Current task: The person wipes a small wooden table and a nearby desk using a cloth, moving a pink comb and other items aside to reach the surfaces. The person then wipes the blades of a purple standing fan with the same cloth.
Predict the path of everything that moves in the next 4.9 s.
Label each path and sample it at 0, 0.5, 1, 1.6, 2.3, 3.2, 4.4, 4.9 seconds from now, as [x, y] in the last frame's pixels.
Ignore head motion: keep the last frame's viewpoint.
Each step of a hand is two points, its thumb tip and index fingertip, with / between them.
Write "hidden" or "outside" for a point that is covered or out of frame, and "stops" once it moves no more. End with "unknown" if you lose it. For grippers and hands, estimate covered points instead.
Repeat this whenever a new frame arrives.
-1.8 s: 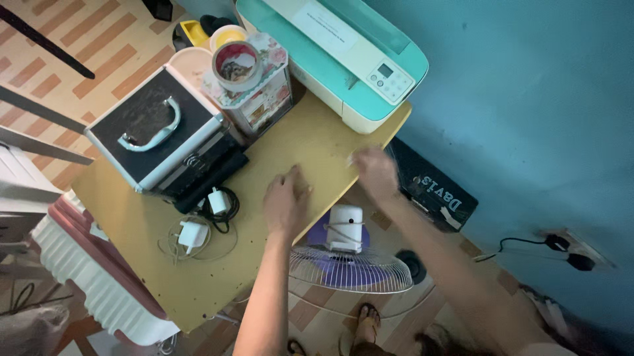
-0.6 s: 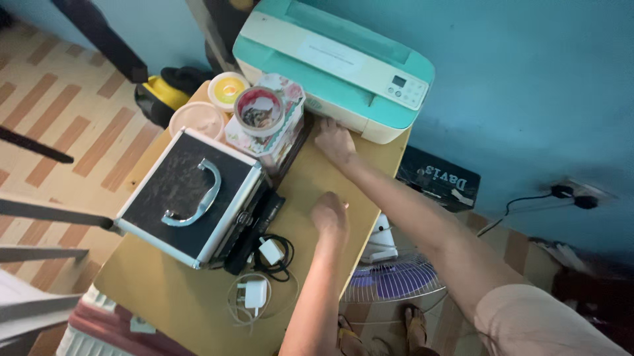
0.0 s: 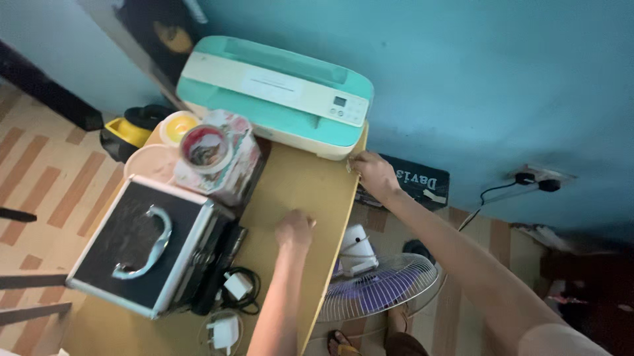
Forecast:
small crumpled white cloth: [351, 165] [365, 118] [363, 127] [334, 170] [310, 171] [258, 147] [295, 143] [321, 161]
left hand: [314, 217]/[306, 218] [351, 180]/[336, 177] [349, 176]/[338, 178] [315, 176]/[313, 179] [297, 167]/[300, 163] [286, 185]/[281, 180] [262, 205]/[260, 198] [268, 208]/[265, 198]
right hand: [359, 171]/[351, 163] [364, 122]/[364, 122] [365, 129]/[363, 124] [341, 179]/[335, 175] [322, 181]/[316, 175] [272, 172]/[267, 163] [287, 158]/[290, 152] [328, 177]/[325, 170]

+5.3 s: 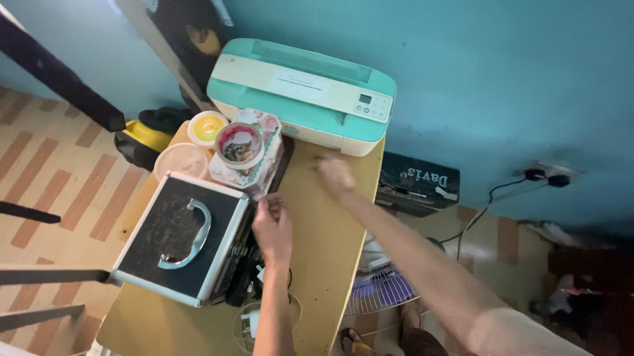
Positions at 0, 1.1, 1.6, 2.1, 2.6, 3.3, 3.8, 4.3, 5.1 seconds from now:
small crumpled white cloth: [319, 161] hidden [343, 211] [343, 217] [336, 210] [294, 293] [332, 261] outside outside
left hand: [282, 206]/[280, 198] [317, 214]/[315, 203] [341, 218]/[334, 201] [341, 222]/[336, 205] [337, 236]/[332, 215] [298, 344]/[294, 332] [277, 338]/[264, 324] outside outside
right hand: [326, 173]/[316, 165] [344, 233]/[336, 227] [356, 217]/[346, 210] [355, 216]/[345, 215] [352, 216]/[339, 207] [308, 291]/[299, 291] [340, 257]/[331, 259] outside outside

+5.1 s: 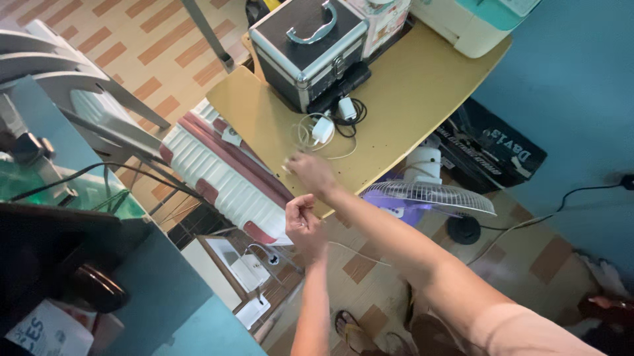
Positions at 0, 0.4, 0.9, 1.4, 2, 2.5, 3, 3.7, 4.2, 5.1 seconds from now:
small crumpled white cloth: [288, 165] [315, 208] [351, 192] [432, 114] [466, 102] [456, 114] [414, 136] [338, 196] [362, 180] [408, 118]
left hand: [304, 206]/[309, 199] [303, 210]/[309, 206] [335, 195]/[339, 192] [402, 150]/[409, 141] [428, 124]/[431, 124] [429, 125]/[430, 125] [397, 139]/[403, 137] [324, 211]/[330, 212] [337, 213]/[343, 214] [391, 159]/[401, 152]
right hand: [293, 171]/[287, 165] [322, 209]/[311, 201] [368, 203]/[354, 193] [442, 120]/[432, 117] [471, 99]/[473, 96] [457, 115]/[461, 113] [417, 137]/[422, 136] [342, 195]/[347, 194] [361, 188]/[360, 183] [412, 126]/[407, 118]

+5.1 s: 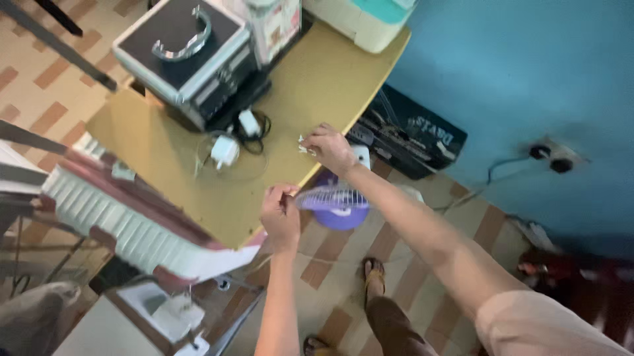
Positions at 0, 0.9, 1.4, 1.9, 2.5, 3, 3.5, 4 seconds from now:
small crumpled white cloth: [304, 145] [402, 49] [405, 65] [384, 105] [312, 69] [272, 95] [322, 63] [358, 81]
left hand: [285, 197]/[292, 188] [358, 100]/[358, 100] [358, 101]/[358, 100] [358, 97]/[357, 96] [292, 115]/[297, 114] [296, 121]/[300, 120] [299, 119]/[302, 119] [301, 118]/[303, 120]
right hand: [310, 152]/[303, 145] [403, 54]/[398, 47] [407, 64]/[407, 60] [388, 106]/[386, 101] [314, 72]/[309, 68] [282, 100]/[274, 98] [319, 85]/[321, 70] [362, 104]/[359, 80]

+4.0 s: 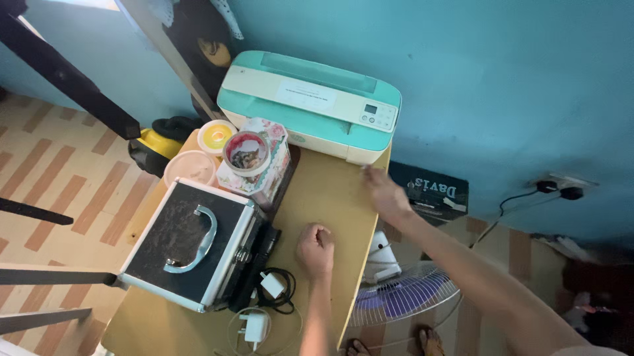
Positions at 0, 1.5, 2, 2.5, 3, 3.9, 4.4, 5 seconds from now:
small crumpled white cloth: [366, 170] [343, 167] [311, 167] [313, 199] [354, 206] [430, 263] [440, 278] [420, 293]
purple fan with white wire guard: [396, 294] [396, 294] [396, 294] [396, 294] [396, 294] [396, 294] [396, 294] [372, 261]
left hand: [322, 232]/[324, 234] [346, 224]/[349, 224] [332, 226]/[338, 224] [323, 227]/[331, 226] [332, 224]/[338, 225] [379, 274]/[387, 275] [390, 321]/[395, 322] [362, 300]/[360, 291]
right hand: [377, 192]/[366, 169] [347, 190]/[342, 171] [317, 188]/[307, 170] [329, 215]/[313, 200] [360, 223]/[350, 210] [439, 264]/[428, 257] [448, 279]/[439, 272] [425, 292]/[418, 288]

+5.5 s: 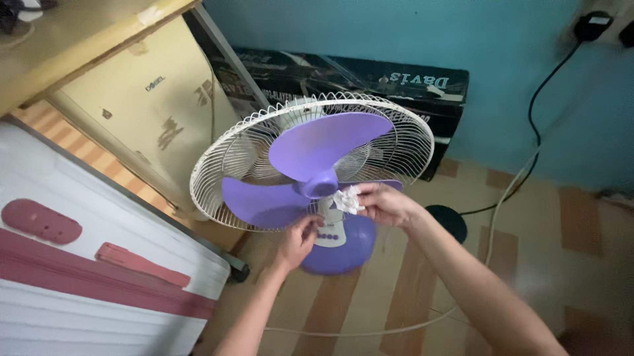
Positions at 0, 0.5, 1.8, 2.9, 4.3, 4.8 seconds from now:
small crumpled white cloth: [347, 200] [318, 193] [310, 196] [331, 144] [240, 142] [230, 141]
purple fan with white wire guard: [317, 181] [317, 181] [317, 181] [287, 196] [290, 177] [294, 170]
left hand: [315, 226]/[320, 221] [309, 208]/[307, 191] [308, 207]/[297, 185] [240, 169]/[228, 167] [232, 153]/[236, 150] [229, 153]/[229, 148]
right hand: [355, 199]/[344, 194] [326, 191]/[316, 183] [320, 196]/[315, 190] [331, 152]/[334, 146] [256, 146]/[244, 138] [239, 149]/[231, 144]

